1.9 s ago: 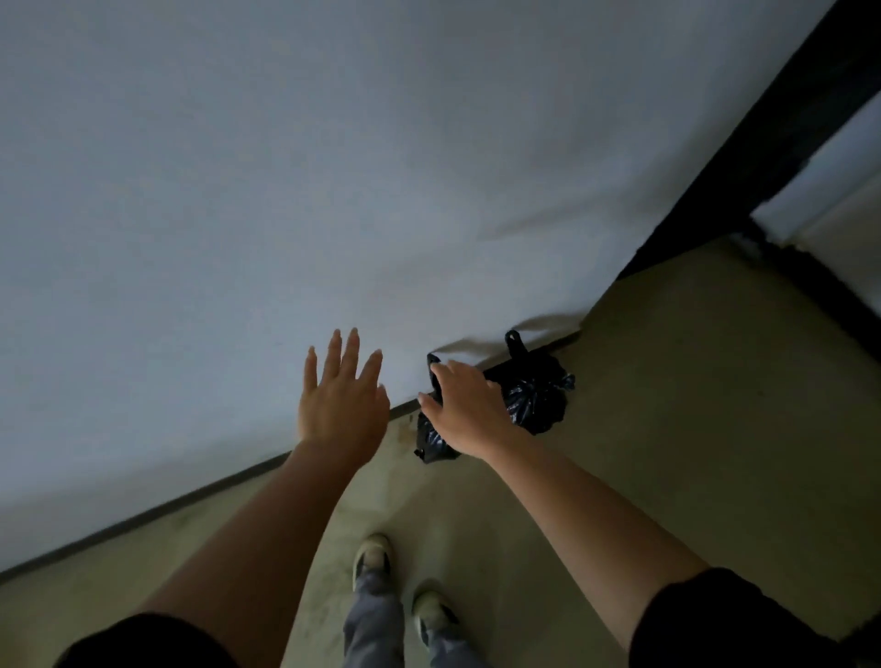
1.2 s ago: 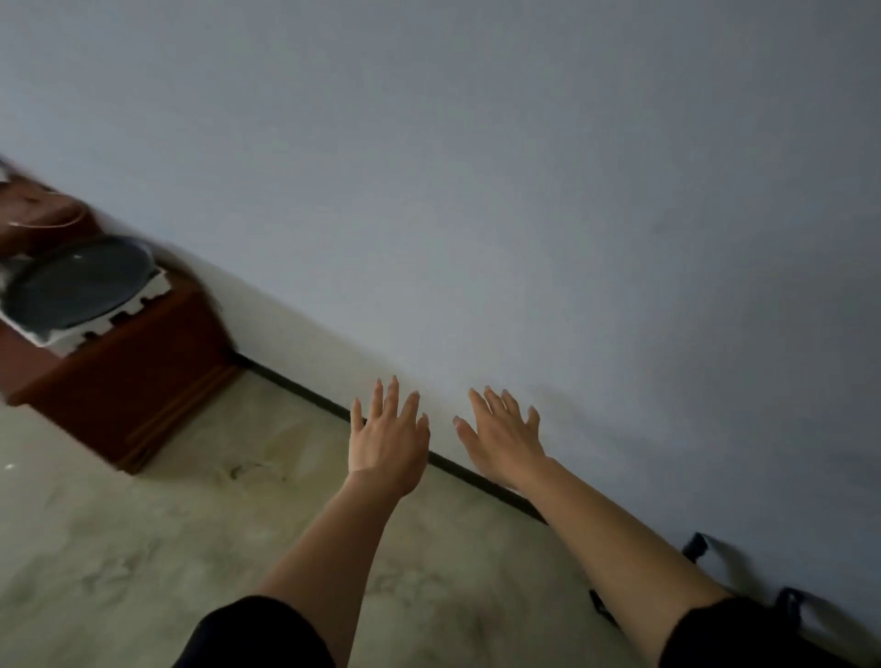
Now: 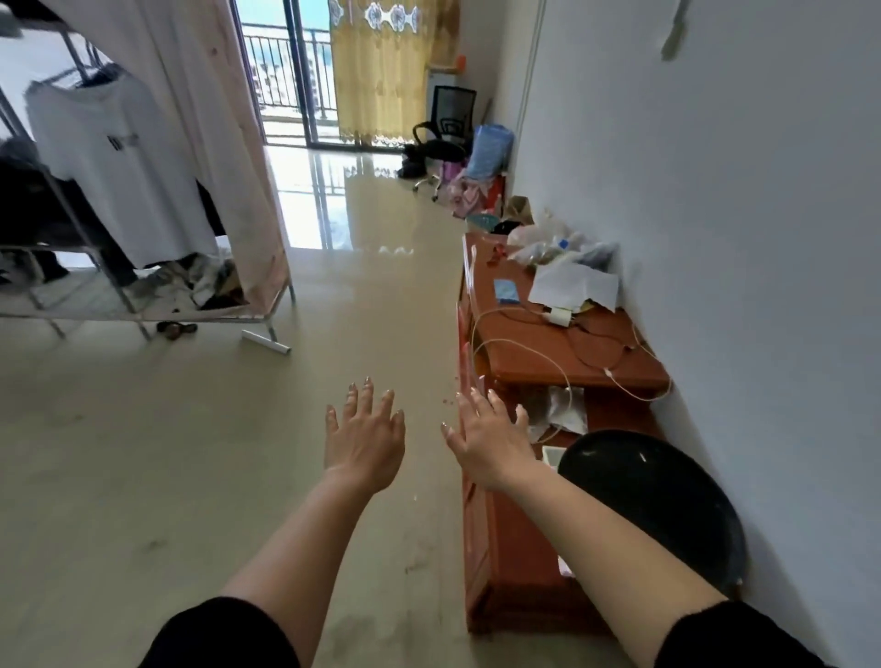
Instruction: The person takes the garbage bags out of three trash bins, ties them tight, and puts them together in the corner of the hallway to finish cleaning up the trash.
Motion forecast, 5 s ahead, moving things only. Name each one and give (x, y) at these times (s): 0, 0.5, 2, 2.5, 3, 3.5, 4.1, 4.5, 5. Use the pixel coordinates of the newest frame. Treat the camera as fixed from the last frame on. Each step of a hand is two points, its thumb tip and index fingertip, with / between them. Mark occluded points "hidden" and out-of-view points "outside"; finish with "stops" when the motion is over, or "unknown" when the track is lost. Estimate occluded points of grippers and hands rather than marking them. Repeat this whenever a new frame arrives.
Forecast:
left hand: (398, 408)/(389, 384) (321, 225)/(316, 216) (299, 100)/(295, 97) (270, 80)/(265, 80) (233, 67)/(228, 67) (212, 61)/(208, 62) (184, 53)/(180, 54) (167, 50)/(163, 51) (157, 64)/(153, 65)
right hand: (445, 419)/(459, 387) (360, 232)/(373, 226) (318, 103)/(323, 103) (288, 82)/(290, 84) (252, 71)/(255, 73) (228, 64)/(230, 66) (198, 56)/(201, 58) (180, 52)/(183, 55) (166, 61)/(167, 64)

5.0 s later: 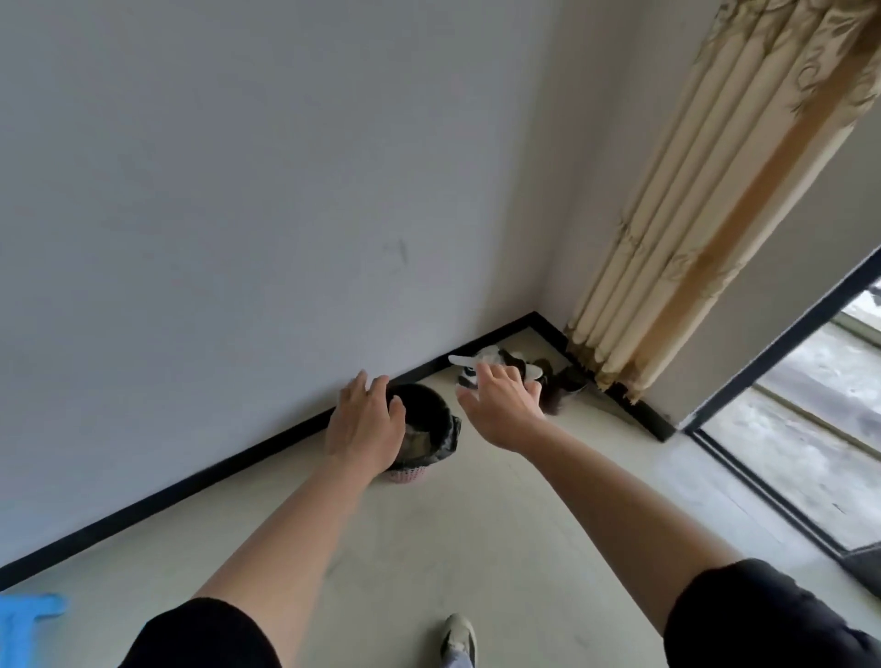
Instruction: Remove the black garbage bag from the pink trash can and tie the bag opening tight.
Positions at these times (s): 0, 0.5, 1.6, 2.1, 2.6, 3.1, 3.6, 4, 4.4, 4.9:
black garbage bag: (424, 426) (424, 426) (409, 435) (412, 435) (410, 436) (409, 436) (403, 432) stops
left hand: (394, 392)/(382, 372) (393, 382)/(385, 377) (366, 415)/(358, 417) (363, 416)/(357, 418) (367, 415)/(353, 408) (362, 415)/(362, 416) (398, 429)/(401, 424) (416, 478)/(417, 462) (418, 464)/(418, 461) (419, 462)/(418, 460)
right hand: (460, 384)/(475, 367) (441, 369)/(449, 366) (416, 389)/(421, 386) (415, 386)/(420, 384) (409, 395)/(416, 398) (398, 421)/(407, 421) (412, 436)/(422, 435) (430, 460)/(428, 453) (428, 455)/(432, 453) (428, 448)/(431, 448)

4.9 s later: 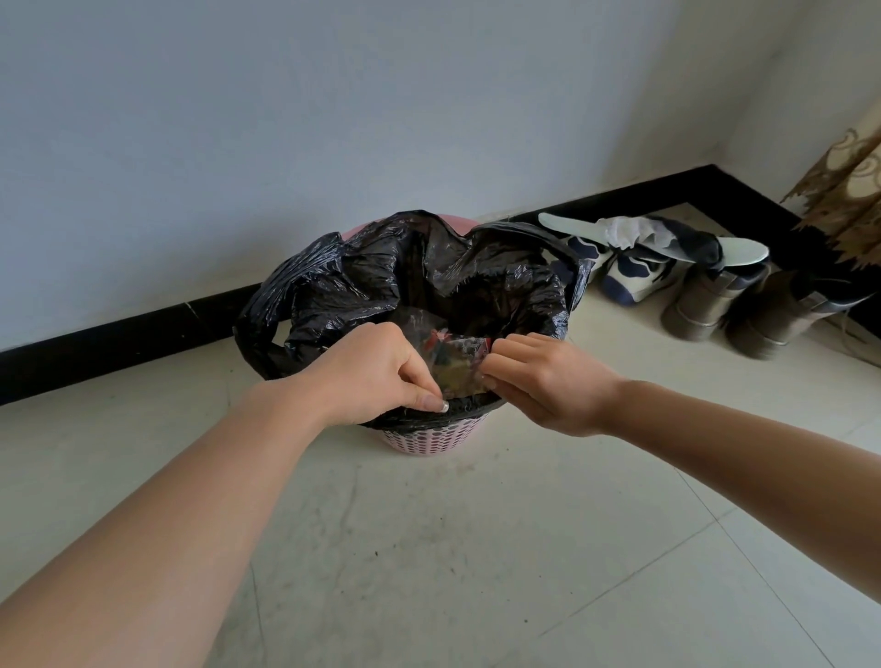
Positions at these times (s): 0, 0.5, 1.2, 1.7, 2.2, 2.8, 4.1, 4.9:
black garbage bag: (420, 317) (416, 316) (418, 307) (415, 319) (422, 314) (391, 323) (74, 57) (71, 472)
left hand: (450, 408)/(448, 402) (461, 413)/(455, 405) (429, 319)/(414, 355) (405, 320)/(385, 348) (335, 337)/(293, 264) (307, 334)/(295, 359) outside outside
right hand: (484, 369)/(492, 374) (481, 381)/(493, 379) (476, 343)/(492, 359) (497, 338)/(493, 311) (539, 278)/(573, 231) (454, 273)/(441, 259) outside (146, 348)/(138, 355)

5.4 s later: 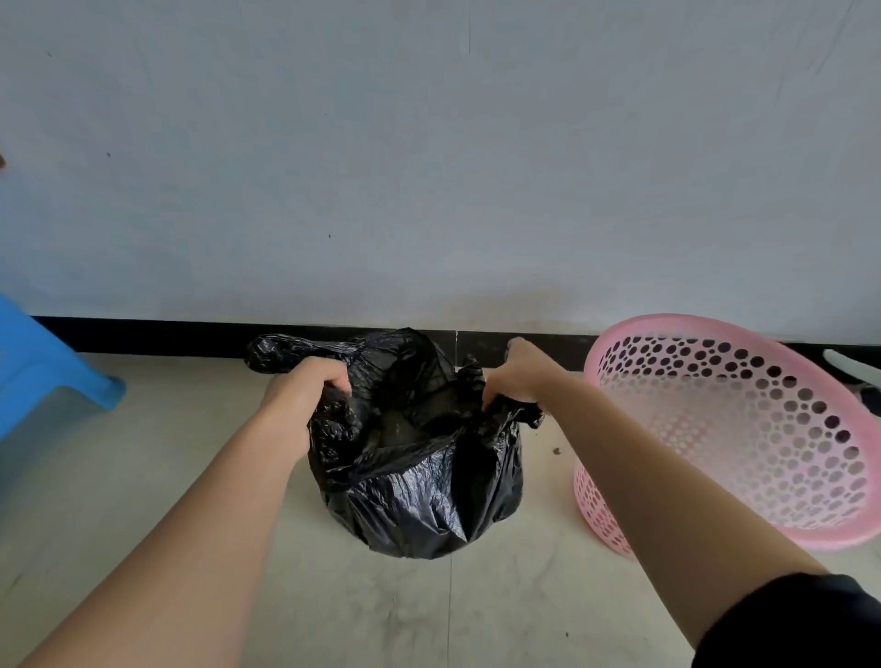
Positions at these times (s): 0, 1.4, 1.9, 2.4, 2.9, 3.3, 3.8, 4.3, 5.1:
black garbage bag: (413, 448) (450, 395) (444, 408) (454, 428) (450, 428) (446, 417) (448, 431) (442, 424) (459, 439)
left hand: (353, 397)/(337, 391) (339, 212)/(323, 234) (434, 230)/(372, 187) (489, 276)/(476, 298) (490, 277)/(472, 317) (439, 261)/(470, 281) (466, 330)/(465, 286) (444, 342)/(475, 298) (433, 338)/(446, 315)
right hand: (480, 404)/(502, 368) (589, 203)/(569, 244) (519, 219)/(516, 225) (465, 253)/(457, 251) (481, 248)/(489, 284) (517, 235)/(516, 269) (470, 371)/(484, 388) (451, 364)/(460, 354) (486, 346)/(465, 353)

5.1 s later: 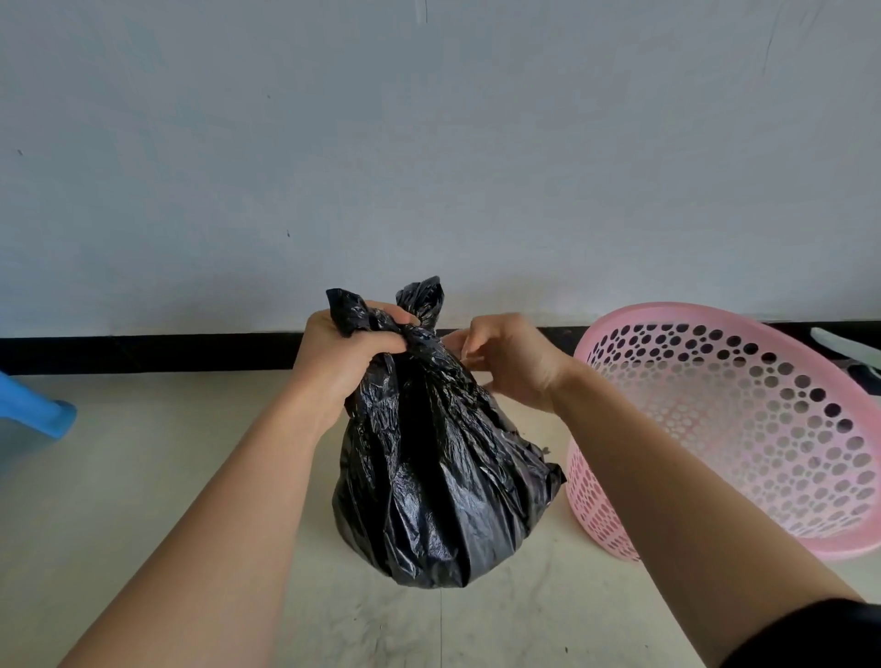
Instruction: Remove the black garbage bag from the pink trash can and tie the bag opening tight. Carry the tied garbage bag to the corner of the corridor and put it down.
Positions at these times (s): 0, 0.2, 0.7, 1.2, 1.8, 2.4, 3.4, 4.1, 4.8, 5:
black garbage bag: (438, 461) (442, 468) (422, 457) (412, 447) (417, 453) (418, 460) (434, 453) (462, 463) (476, 466) (475, 467)
left hand: (403, 347)/(415, 322) (417, 354)/(428, 333) (342, 373)/(347, 373) (289, 397)/(301, 392) (359, 370)/(367, 385) (316, 404)/(326, 426) (405, 360)/(409, 361) (498, 397)/(455, 369) (457, 405)/(461, 422) (458, 408)/(458, 424)
right hand: (463, 353)/(441, 362) (442, 292)/(435, 324) (484, 306)/(474, 324) (518, 335)/(510, 342) (452, 351)/(453, 382) (492, 386)/(479, 397) (432, 330)/(449, 345) (412, 328)/(433, 344) (434, 321)/(454, 335) (434, 321)/(452, 335)

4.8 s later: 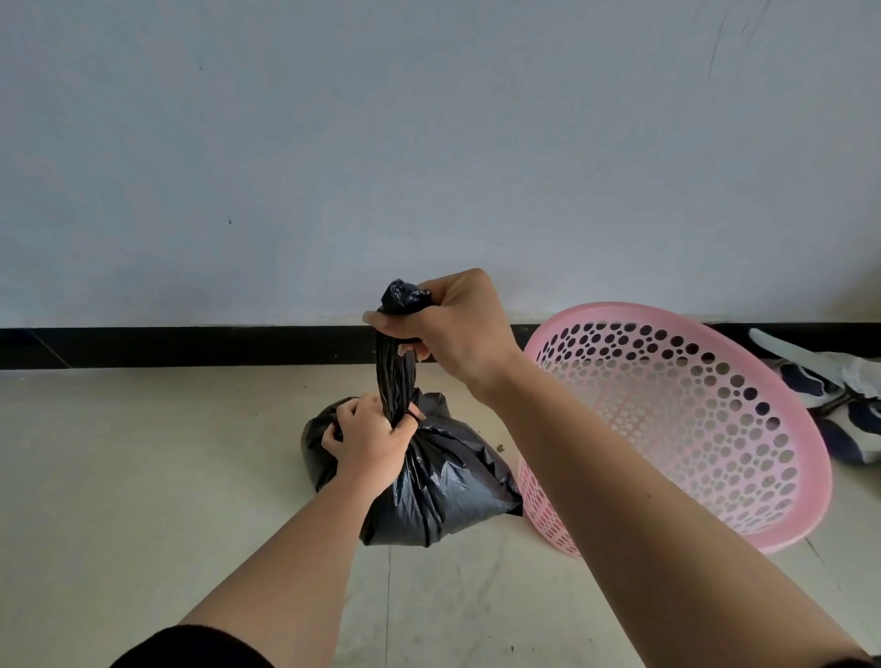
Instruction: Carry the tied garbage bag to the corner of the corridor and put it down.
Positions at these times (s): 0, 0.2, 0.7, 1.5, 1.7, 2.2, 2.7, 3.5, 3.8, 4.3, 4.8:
black garbage bag: (420, 468) (418, 469) (388, 451) hidden hidden hidden hidden hidden hidden hidden hidden
left hand: (406, 404)/(409, 422) (406, 408)/(406, 424) (360, 421)/(333, 390) unknown
right hand: (372, 317)/(396, 332) (373, 318)/(393, 333) (306, 305)/(329, 300) unknown

